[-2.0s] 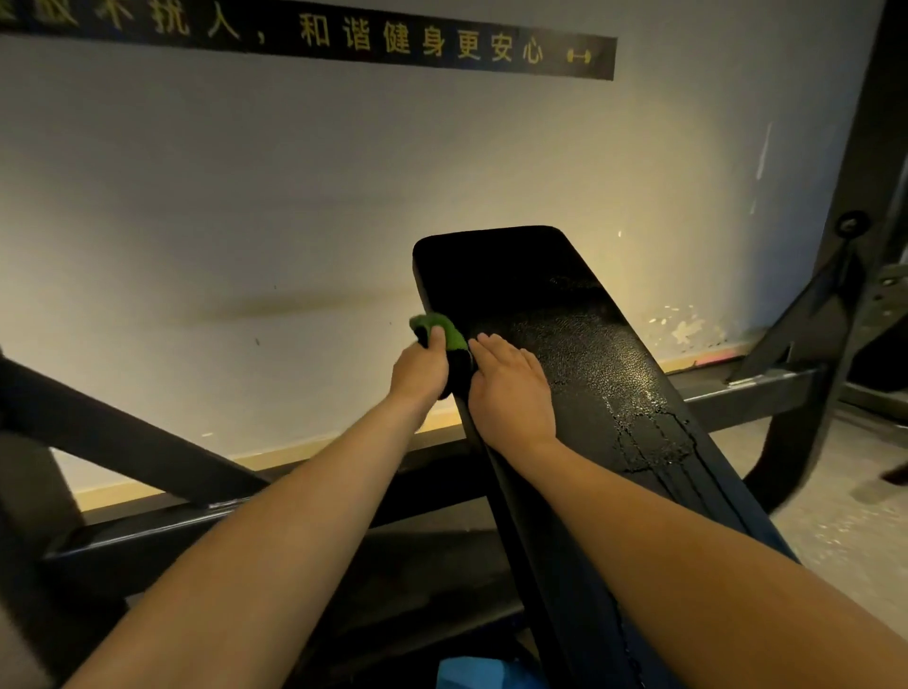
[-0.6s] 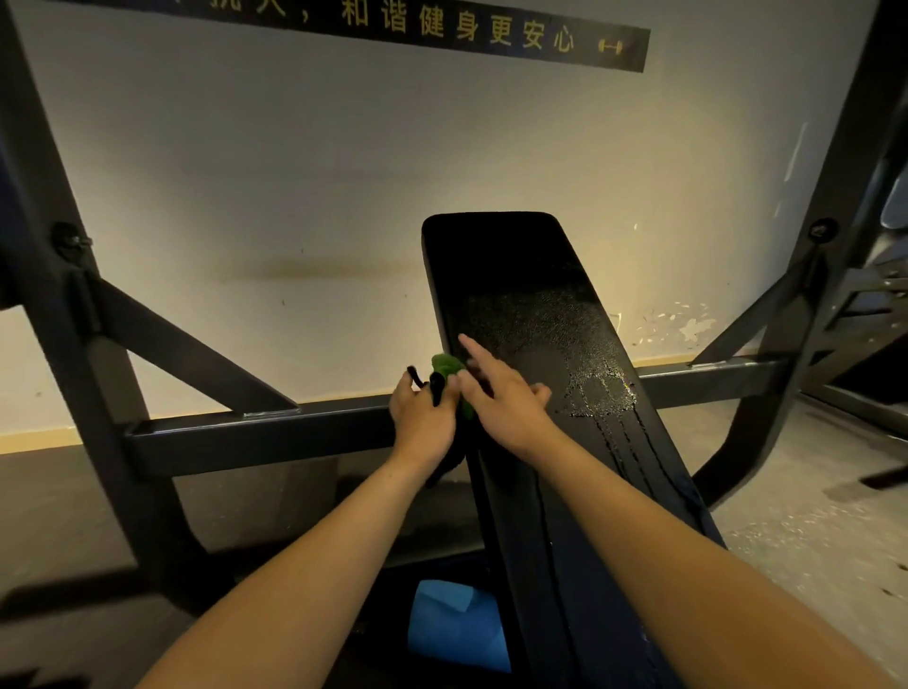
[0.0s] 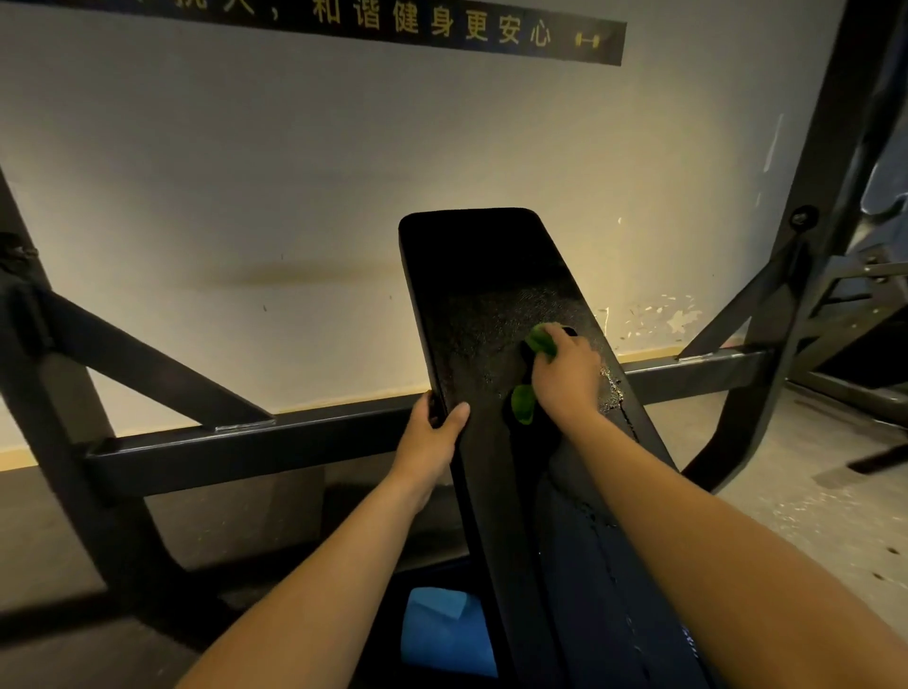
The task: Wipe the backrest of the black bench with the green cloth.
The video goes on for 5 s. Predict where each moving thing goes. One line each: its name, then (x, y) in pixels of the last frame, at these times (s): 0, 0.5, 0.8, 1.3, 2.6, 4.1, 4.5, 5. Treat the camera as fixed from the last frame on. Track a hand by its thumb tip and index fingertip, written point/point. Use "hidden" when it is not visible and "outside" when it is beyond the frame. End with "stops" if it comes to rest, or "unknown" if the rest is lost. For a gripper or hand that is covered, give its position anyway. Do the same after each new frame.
green and black cloth: (533, 367) (436, 379) (530, 347) (503, 359) (615, 368) (547, 301) (637, 372) (505, 334)
left hand: (467, 407)/(442, 394) (468, 405)/(445, 390) (462, 406)/(444, 387) (462, 411)/(445, 390) (520, 393)/(512, 352) (530, 366)/(504, 313) (494, 380)/(485, 335) (480, 402)/(430, 373)
right hand: (552, 357)/(544, 328) (474, 386)/(440, 363) (550, 369)/(541, 334) (519, 376)/(505, 356) (634, 382)/(627, 354) (551, 329)/(539, 300) (639, 397)/(633, 355) (528, 367)/(501, 330)

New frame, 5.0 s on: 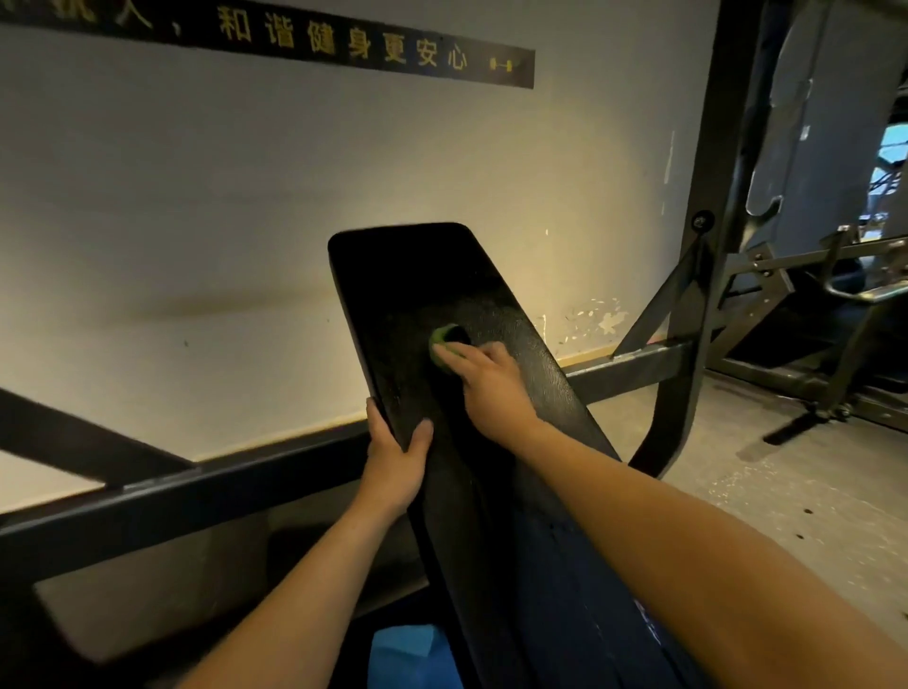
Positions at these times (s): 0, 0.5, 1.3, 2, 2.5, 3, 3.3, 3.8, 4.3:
green and black cloth: (447, 345) (389, 395) (416, 425) (377, 440) (379, 423) (379, 482) (373, 435) (378, 472) (386, 491)
left hand: (427, 418)/(372, 393) (419, 432)/(373, 402) (423, 477)/(403, 438) (416, 478)/(398, 439) (373, 452)/(368, 407) (394, 500)/(393, 489) (371, 448)/(371, 421) (377, 473)/(381, 461) (393, 482)/(397, 483)
right hand: (473, 377)/(442, 342) (427, 411)/(396, 379) (434, 448)/(417, 429) (406, 447)/(384, 443) (422, 445)/(422, 411) (419, 447)/(422, 415) (420, 450)/(422, 421) stops

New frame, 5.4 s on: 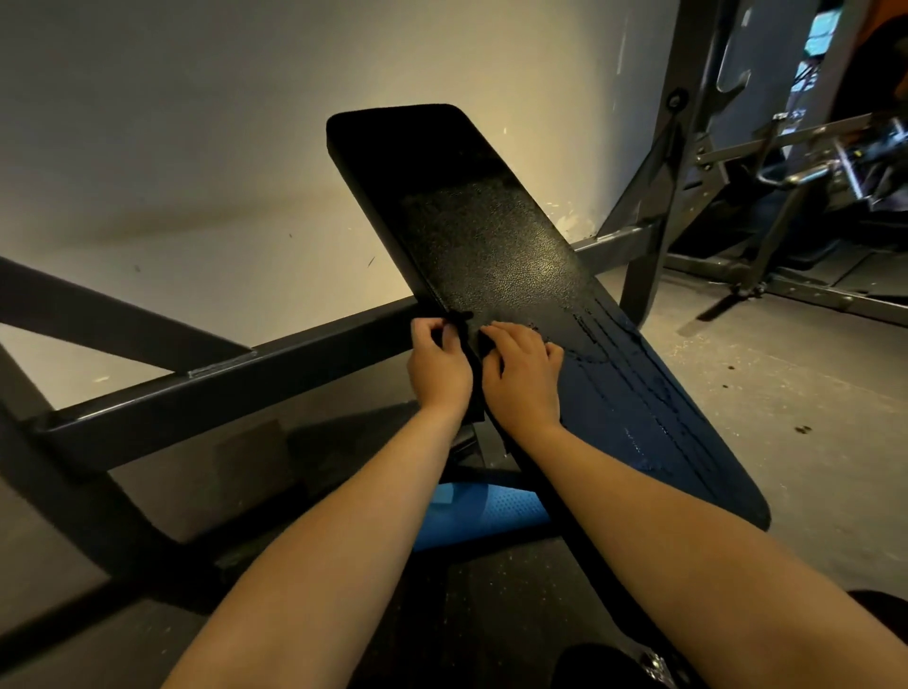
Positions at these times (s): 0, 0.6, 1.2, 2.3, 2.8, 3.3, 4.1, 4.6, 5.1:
green and black cloth: (451, 332) (448, 357) (471, 314) (526, 291) (514, 288) (535, 278) (576, 269) (510, 249) (504, 241)
left hand: (446, 326)/(447, 327) (436, 320)/(446, 317) (473, 343)/(468, 330) (479, 343)/(454, 298) (491, 330)/(456, 290) (531, 316)/(515, 276) (532, 319)/(529, 280) (531, 321)/(518, 282) (531, 323)/(516, 283)
right hand: (495, 353)/(487, 331) (450, 362)/(453, 309) (477, 347)/(466, 313) (553, 323)/(533, 289) (532, 325)/(510, 295) (551, 316)/(527, 287) (583, 304)/(571, 272) (529, 285)/(505, 262) (525, 271)/(501, 252)

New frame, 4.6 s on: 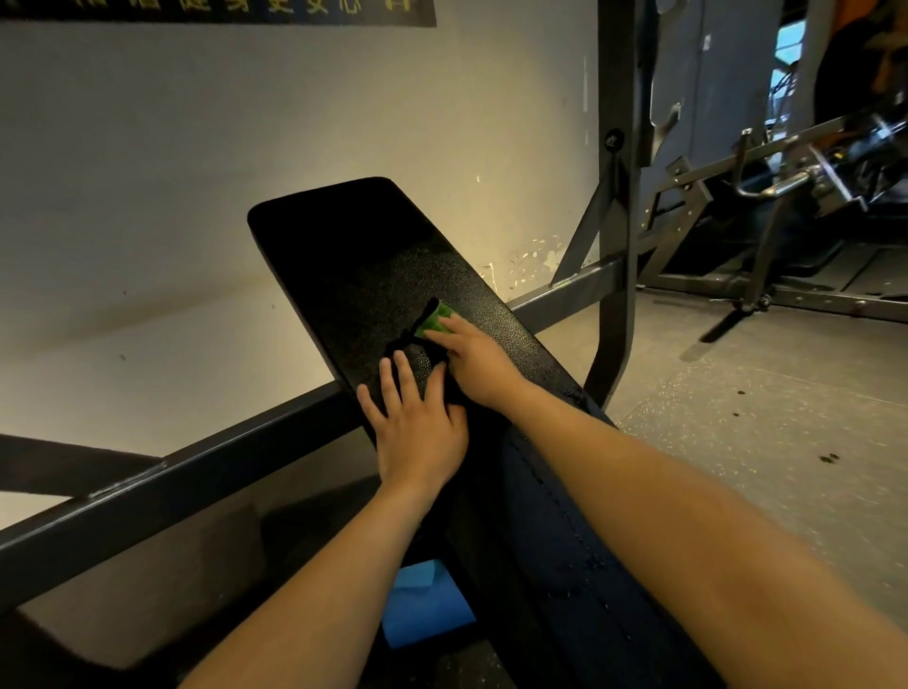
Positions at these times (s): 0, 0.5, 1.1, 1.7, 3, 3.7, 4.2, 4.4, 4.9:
green and black cloth: (431, 321) (424, 313) (518, 355) (472, 383) (403, 438) (387, 485) (406, 439) (409, 471) (407, 480)
left hand: (450, 400)/(436, 358) (451, 403)/(434, 359) (446, 402)/(445, 364) (416, 435)/(406, 392) (398, 486)/(382, 433) (377, 484)/(374, 467) (412, 457)/(407, 442) (413, 483)/(413, 478) (416, 488)/(412, 482)
right hand: (456, 356)/(429, 334) (449, 343)/(424, 324) (524, 395)/(512, 358) (477, 427)/(469, 384) (414, 489)/(400, 443) (407, 539)/(422, 471) (426, 531)/(427, 478) (429, 527)/(428, 480) (443, 534)/(435, 489)

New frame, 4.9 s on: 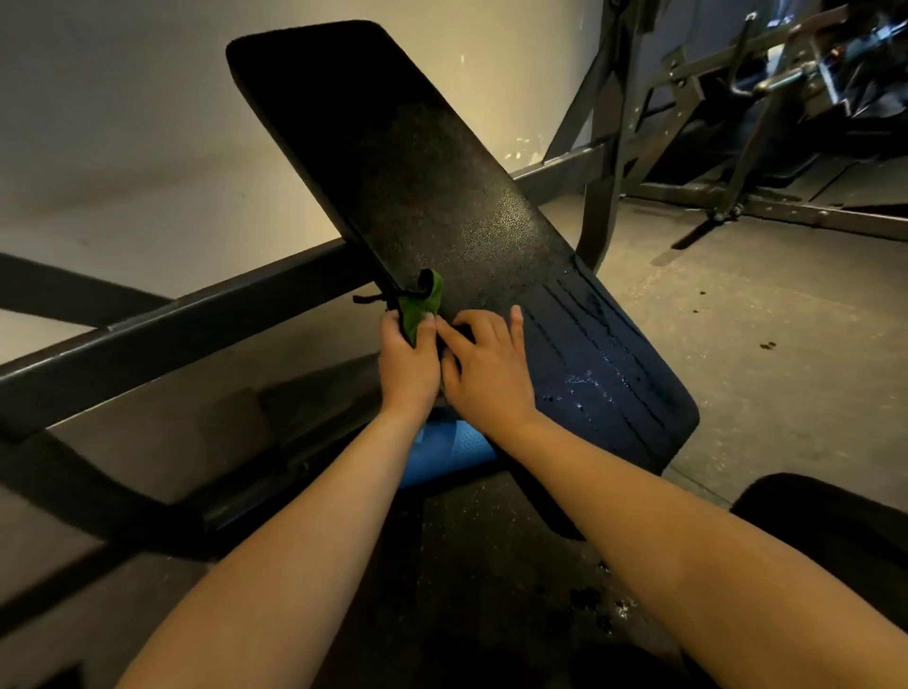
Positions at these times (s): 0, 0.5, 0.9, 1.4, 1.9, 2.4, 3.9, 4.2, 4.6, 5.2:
green and black cloth: (417, 308) (453, 358) (459, 350) (495, 392) (525, 295) (460, 325) (572, 259) (512, 261) (583, 253) (606, 272)
left hand: (425, 315)/(422, 311) (463, 369)/(453, 364) (472, 357)/(462, 355) (494, 416)/(479, 404) (493, 349)/(442, 278) (469, 360)/(426, 315) (509, 312)/(489, 267) stops
right hand: (450, 351)/(442, 317) (505, 374)/(475, 337) (519, 382)/(493, 343) (526, 378)/(501, 348) (536, 293)/(541, 267) (477, 362)/(452, 324) (593, 289)/(572, 249) (535, 286)/(507, 255) (587, 284)/(581, 246) (617, 298)/(604, 262)

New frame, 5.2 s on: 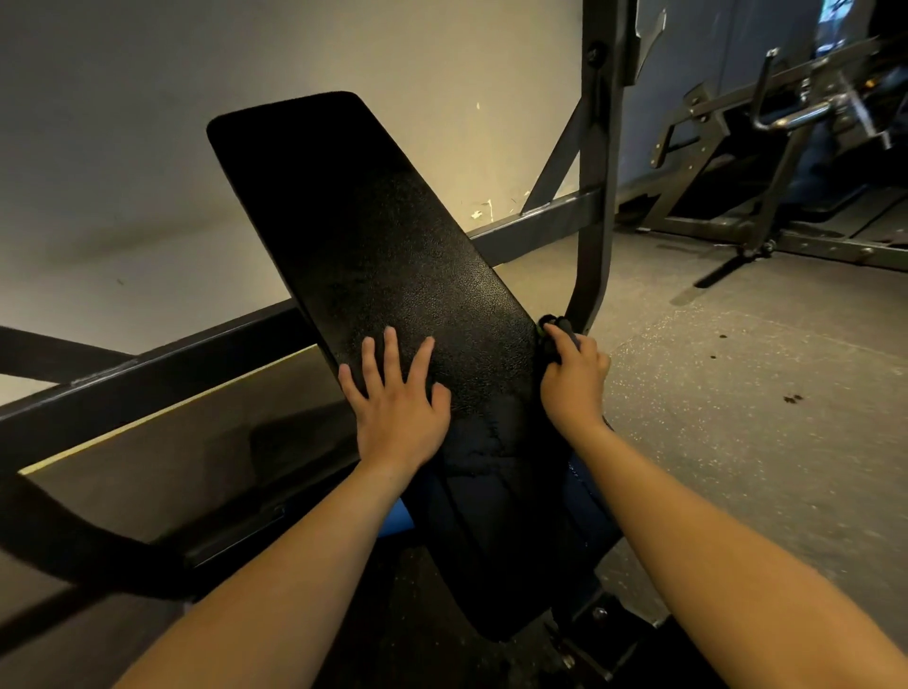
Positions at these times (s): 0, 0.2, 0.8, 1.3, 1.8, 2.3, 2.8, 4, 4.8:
green and black cloth: (555, 335) (547, 351) (553, 348) (496, 379) (445, 424) (428, 442) (473, 419) (354, 452) (369, 452)
left hand: (439, 380)/(426, 334) (435, 383)/(421, 337) (428, 428)/(416, 379) (428, 431)/(416, 383) (430, 444)/(419, 389) (417, 458)/(392, 388) (413, 465)/(359, 401) (365, 453)/(359, 434) (383, 467)/(373, 434)
right hand: (564, 364)/(553, 325) (550, 381)/(545, 341) (554, 375)/(554, 341) (512, 414)/(497, 374) (457, 459)/(440, 422) (435, 476)/(419, 438) (480, 446)/(469, 405) (360, 487)/(345, 429) (407, 506)/(425, 456)

